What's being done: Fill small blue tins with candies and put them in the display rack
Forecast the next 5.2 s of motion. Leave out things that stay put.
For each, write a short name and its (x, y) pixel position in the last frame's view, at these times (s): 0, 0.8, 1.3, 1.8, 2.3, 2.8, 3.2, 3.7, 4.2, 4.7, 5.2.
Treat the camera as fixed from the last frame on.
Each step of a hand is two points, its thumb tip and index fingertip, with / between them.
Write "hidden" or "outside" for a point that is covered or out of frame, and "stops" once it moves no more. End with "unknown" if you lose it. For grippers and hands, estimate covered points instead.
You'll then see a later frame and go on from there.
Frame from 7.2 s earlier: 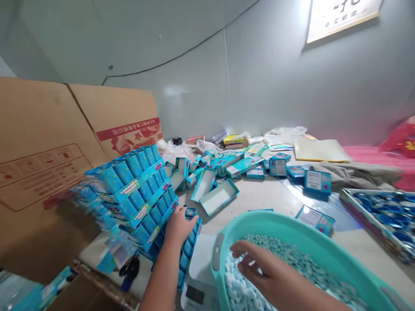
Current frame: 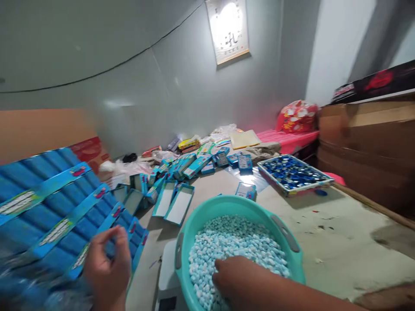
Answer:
small blue candy tin: (246, 192) (246, 192) (246, 192) (241, 189) (224, 229) (200, 216) (199, 216) (199, 214) (201, 215) (206, 218) (208, 218)
empty blue display tray: (180, 205) (164, 225) (156, 249) (145, 283) stops
left hand: (120, 232)/(112, 227) (147, 232)/(145, 226) unknown
right hand: (232, 299)/(224, 290) (226, 292)/(219, 274) (280, 176)/(282, 179) (238, 191)/(246, 190) (229, 230)/(225, 205) (207, 243)/(206, 235) (209, 229)/(211, 232) (209, 277)/(206, 249) (212, 249)/(212, 228) (215, 267)/(205, 242) (212, 234)/(217, 227)

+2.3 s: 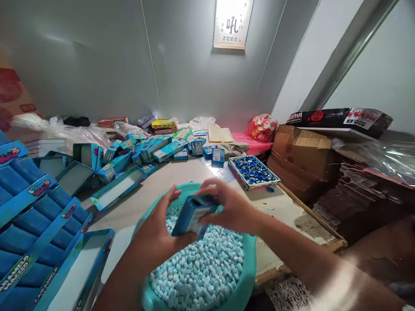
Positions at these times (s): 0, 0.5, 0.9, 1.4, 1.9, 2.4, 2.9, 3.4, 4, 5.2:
small blue candy tin: (195, 216) (167, 203) (166, 202) (167, 200) (169, 201) (174, 205) (176, 204) (177, 216) stops
left hand: (190, 230)/(174, 190) (173, 209)/(169, 197) (171, 207)/(169, 193) (172, 207)/(168, 192) (173, 209)/(170, 192) (175, 212)/(175, 198) (181, 216)/(183, 194) (181, 225)/(184, 222) (186, 222)/(184, 214) (187, 219)/(185, 203)
right hand: (203, 217)/(201, 192) (169, 231)/(169, 222) (174, 216)/(175, 219) (168, 267)/(168, 237) (174, 237)/(176, 215) (173, 255)/(167, 229) (181, 222)/(187, 214) (163, 190)/(170, 187) (164, 193)/(173, 192) (161, 190)/(176, 202)

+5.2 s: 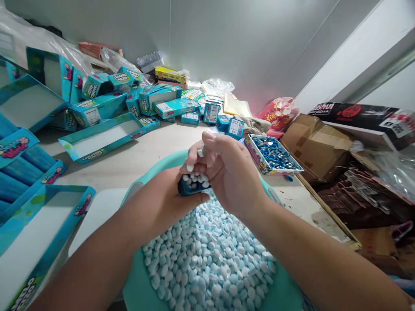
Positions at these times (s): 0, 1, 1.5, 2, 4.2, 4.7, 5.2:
small blue candy tin: (193, 185) (191, 185) (192, 181) (184, 180) (183, 169) (194, 194) (192, 196)
left hand: (208, 193)/(203, 172) (206, 192)/(204, 184) (207, 191)/(200, 182) (206, 186)/(204, 178) (202, 171)/(188, 152) (209, 202)/(209, 193) (211, 201)/(211, 190)
right hand: (200, 129)/(216, 164) (196, 136)/(197, 156) (210, 121)/(183, 159) (170, 161)/(178, 135) (179, 247)/(183, 230) (187, 138)/(192, 153) (182, 150)/(190, 161)

